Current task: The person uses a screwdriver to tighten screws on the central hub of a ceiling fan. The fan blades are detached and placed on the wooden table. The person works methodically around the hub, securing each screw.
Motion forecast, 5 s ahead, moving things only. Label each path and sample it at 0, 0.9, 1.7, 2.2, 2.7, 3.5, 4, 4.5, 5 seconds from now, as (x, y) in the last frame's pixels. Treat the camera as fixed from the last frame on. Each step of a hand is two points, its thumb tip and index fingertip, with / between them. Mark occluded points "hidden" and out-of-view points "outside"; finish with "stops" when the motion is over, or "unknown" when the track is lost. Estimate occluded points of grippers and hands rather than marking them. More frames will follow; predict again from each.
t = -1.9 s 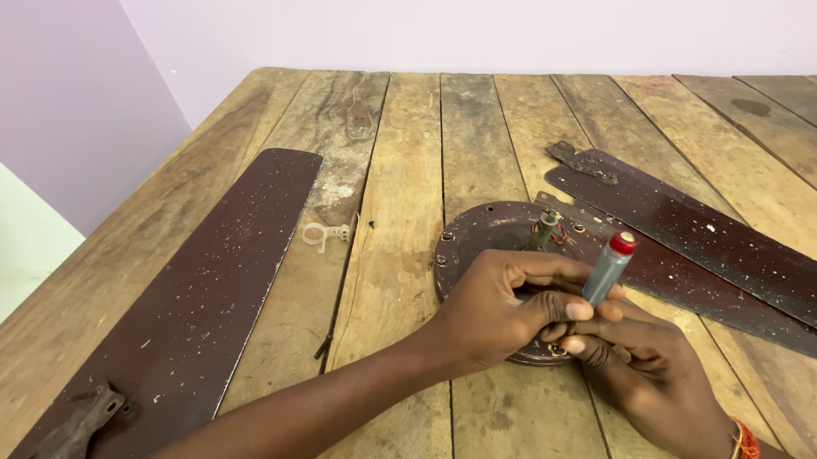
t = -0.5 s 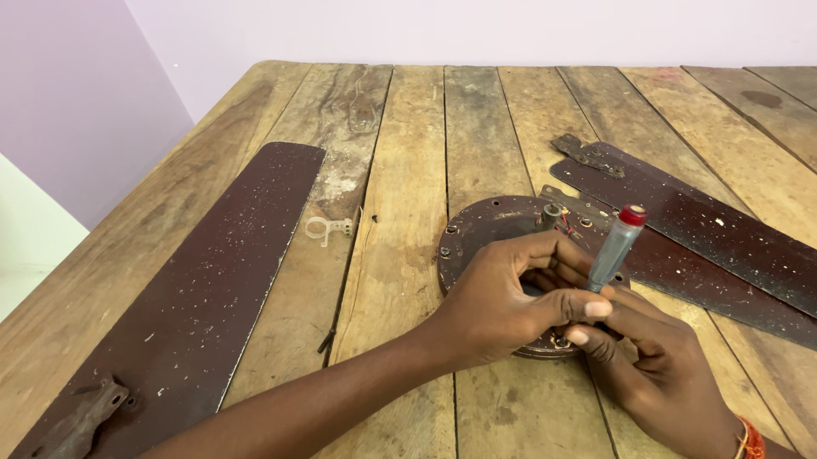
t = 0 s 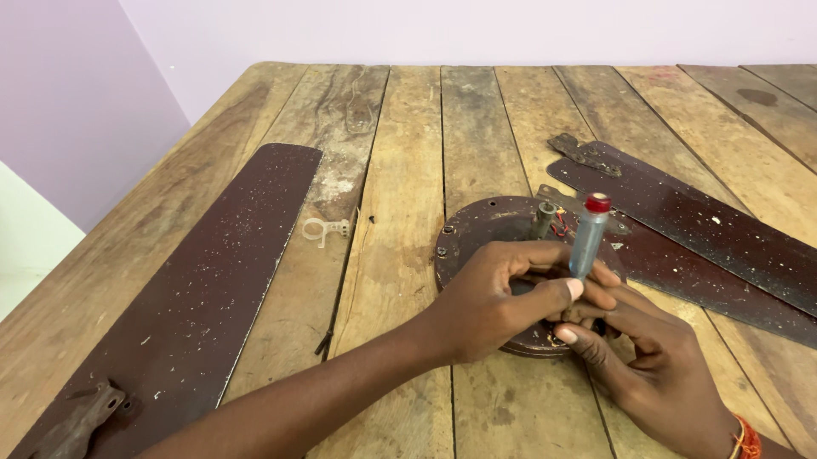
red-capped translucent screwdriver: (581, 264) (596, 268) (597, 276) (601, 280) (597, 279) (616, 315) (633, 300) (650, 275) (664, 340)
left hand: (577, 290)/(606, 285) (594, 307)/(604, 287) (606, 329)/(585, 290) (614, 330)/(587, 292) (606, 318)/(597, 294) (597, 312)/(593, 313) (542, 283)/(558, 215) (578, 311)/(543, 250) (573, 303)/(537, 240)
right hand: (569, 338)/(562, 312) (571, 338)/(559, 302) (568, 339)/(565, 316) (572, 340)/(562, 310) (580, 335)/(578, 305) (623, 303)/(601, 275) (608, 303)/(613, 296) (626, 272)/(626, 254) (637, 339)/(638, 309)

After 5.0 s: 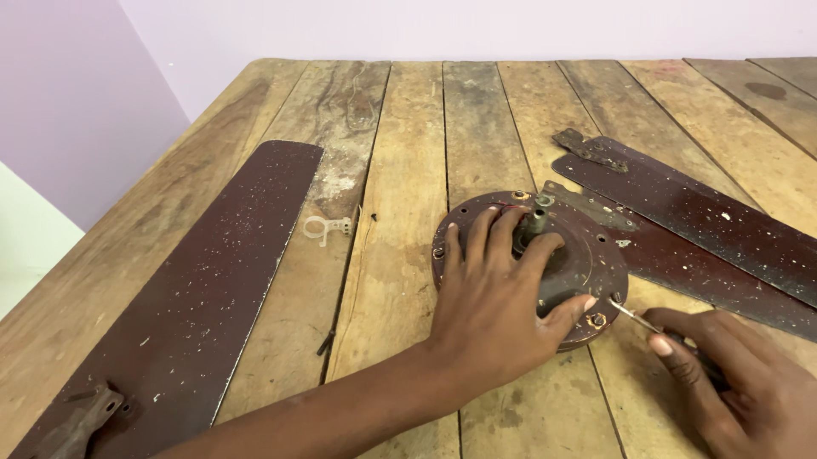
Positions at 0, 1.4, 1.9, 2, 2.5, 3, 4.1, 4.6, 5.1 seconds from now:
red-capped translucent screwdriver: (680, 344) (672, 360) (670, 356) (671, 355) (663, 360) stops
left hand: (585, 306)/(547, 240) (588, 309)/(546, 243) (584, 313)/(534, 215) (587, 313)/(532, 211) (591, 316)/(522, 204) stops
right hand: (651, 343)/(652, 312) (665, 384)/(667, 360) (687, 394)/(659, 346) (670, 407)/(649, 348) (668, 446)/(649, 355) (669, 394)/(645, 354) (684, 389)/(650, 358) (668, 382)/(641, 354) (669, 389)/(641, 348)

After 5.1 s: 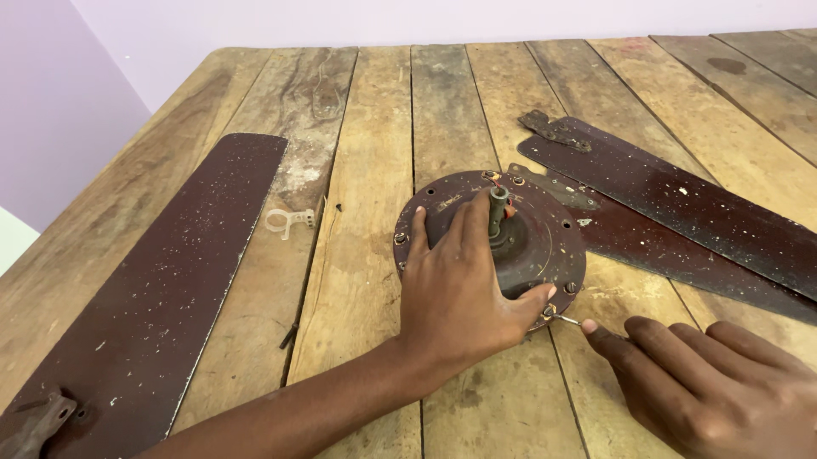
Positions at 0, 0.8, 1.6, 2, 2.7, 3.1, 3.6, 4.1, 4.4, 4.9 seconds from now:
red-capped translucent screwdriver: (623, 339) (621, 346) (628, 328) (643, 304) (642, 302) (638, 300) (631, 304) stops
left hand: (546, 296)/(478, 192) (546, 293)/(473, 193) (523, 252)/(488, 191) (551, 271)/(469, 184) (527, 234)/(487, 192) (517, 229)/(476, 182) (505, 206)/(479, 190) stops
right hand: (625, 363)/(598, 325) (615, 367)/(601, 335) (626, 357)/(592, 319) (644, 333)/(611, 298) (636, 322)/(618, 295) (630, 317)/(615, 298) (646, 327)/(602, 299) (640, 334)/(606, 307) (638, 341)/(603, 304) (634, 338)/(604, 306)

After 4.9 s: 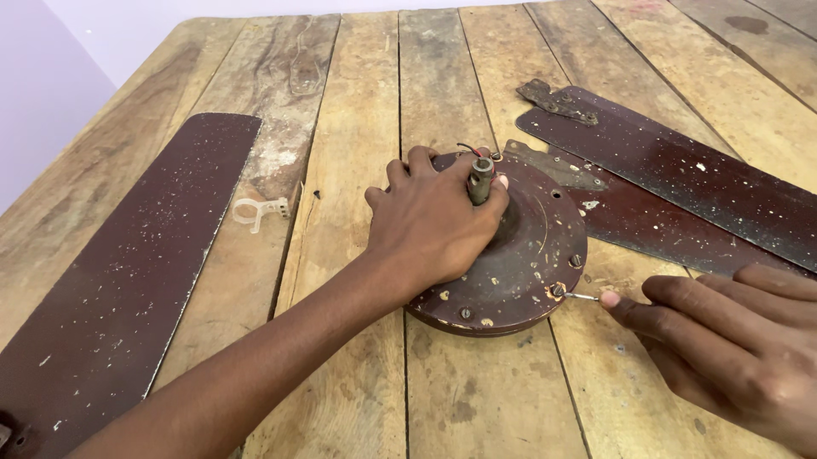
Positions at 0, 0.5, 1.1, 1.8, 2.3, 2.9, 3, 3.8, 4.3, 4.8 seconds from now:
red-capped translucent screwdriver: (645, 306) (645, 305) (644, 302) (637, 309) (638, 310) (641, 316) (638, 320) (639, 333) (626, 310) (620, 317)
left hand: (502, 185)/(473, 166) (501, 186)/(470, 165) (505, 188)/(473, 162) (509, 196)/(489, 163) (499, 191)/(483, 165) (500, 187)/(475, 171) (499, 187)/(471, 172) (509, 188)/(497, 165) (510, 198)/(507, 166) (512, 201)/(507, 178)
right hand: (646, 336)/(613, 302) (639, 328)/(627, 310) (663, 340)/(620, 303) (620, 324)/(615, 313) (640, 345)/(610, 307) (626, 341)/(613, 309) (617, 336)/(610, 313) (604, 340)/(610, 328) (612, 321)/(612, 307) (602, 329)/(599, 315)

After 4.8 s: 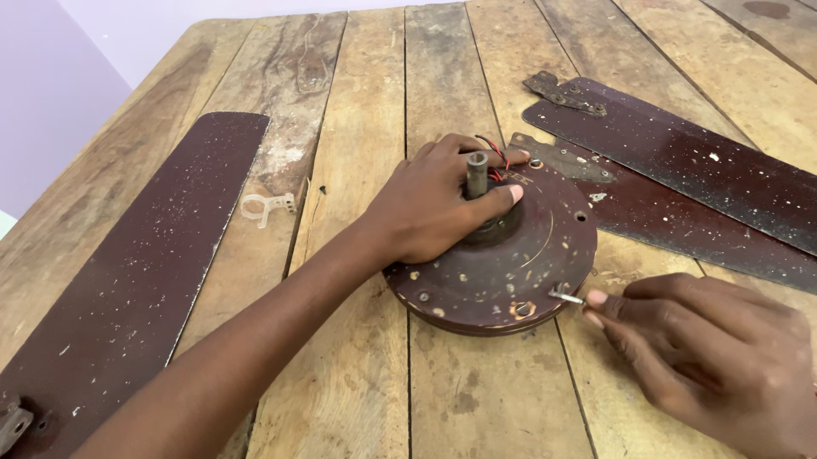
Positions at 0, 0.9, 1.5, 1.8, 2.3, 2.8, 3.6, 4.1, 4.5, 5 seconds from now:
red-capped translucent screwdriver: (625, 312) (616, 337) (622, 326) (637, 310) (674, 289) (665, 284) (669, 280) (671, 277) (665, 267) (652, 278)
left hand: (515, 195)/(512, 172) (515, 212)/(534, 171) (516, 209)/(530, 167) (513, 199)/(490, 154) (517, 182)/(474, 142) (515, 182)/(470, 149) (513, 183)/(469, 149) (512, 185)/(468, 150) (514, 185)/(471, 144) (510, 194)/(477, 146)
right hand: (607, 325)/(604, 310) (606, 355)/(595, 328) (610, 335)/(600, 314) (627, 324)/(626, 304) (659, 296)/(657, 278) (643, 292)/(647, 286) (645, 287)/(649, 277) (647, 289)/(655, 278) (657, 295)/(650, 265) (658, 306)/(635, 257)

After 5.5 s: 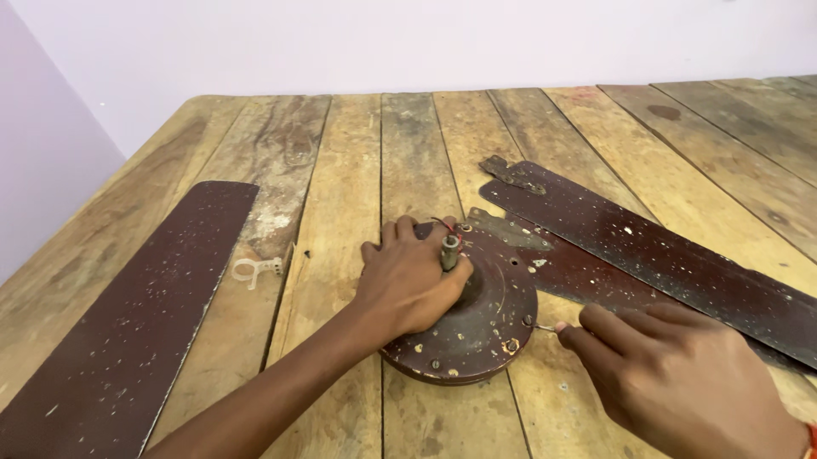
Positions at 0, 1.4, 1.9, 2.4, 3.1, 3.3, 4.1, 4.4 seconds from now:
red-capped translucent screwdriver: (585, 334) (593, 333) (568, 324) (587, 331) (583, 344) (583, 345) (595, 319) (576, 318)
round maroon ceiling fan motor hub: (452, 300) (455, 302) (447, 300) (449, 299) (451, 300) (451, 299) (455, 304) (440, 316)
left hand: (465, 263)/(445, 223) (469, 262)/(440, 234) (466, 263)/(442, 225) (465, 263)/(440, 231) (464, 260)/(437, 232) (464, 258)/(437, 234) (469, 266)/(446, 226) (473, 296)/(478, 248)
right hand: (597, 367)/(585, 338) (593, 358)/(573, 328) (583, 332)/(557, 308) (588, 346)/(572, 327) (587, 359)/(572, 336) (581, 359)/(569, 334) (583, 326)/(583, 316) (579, 318)/(572, 331)

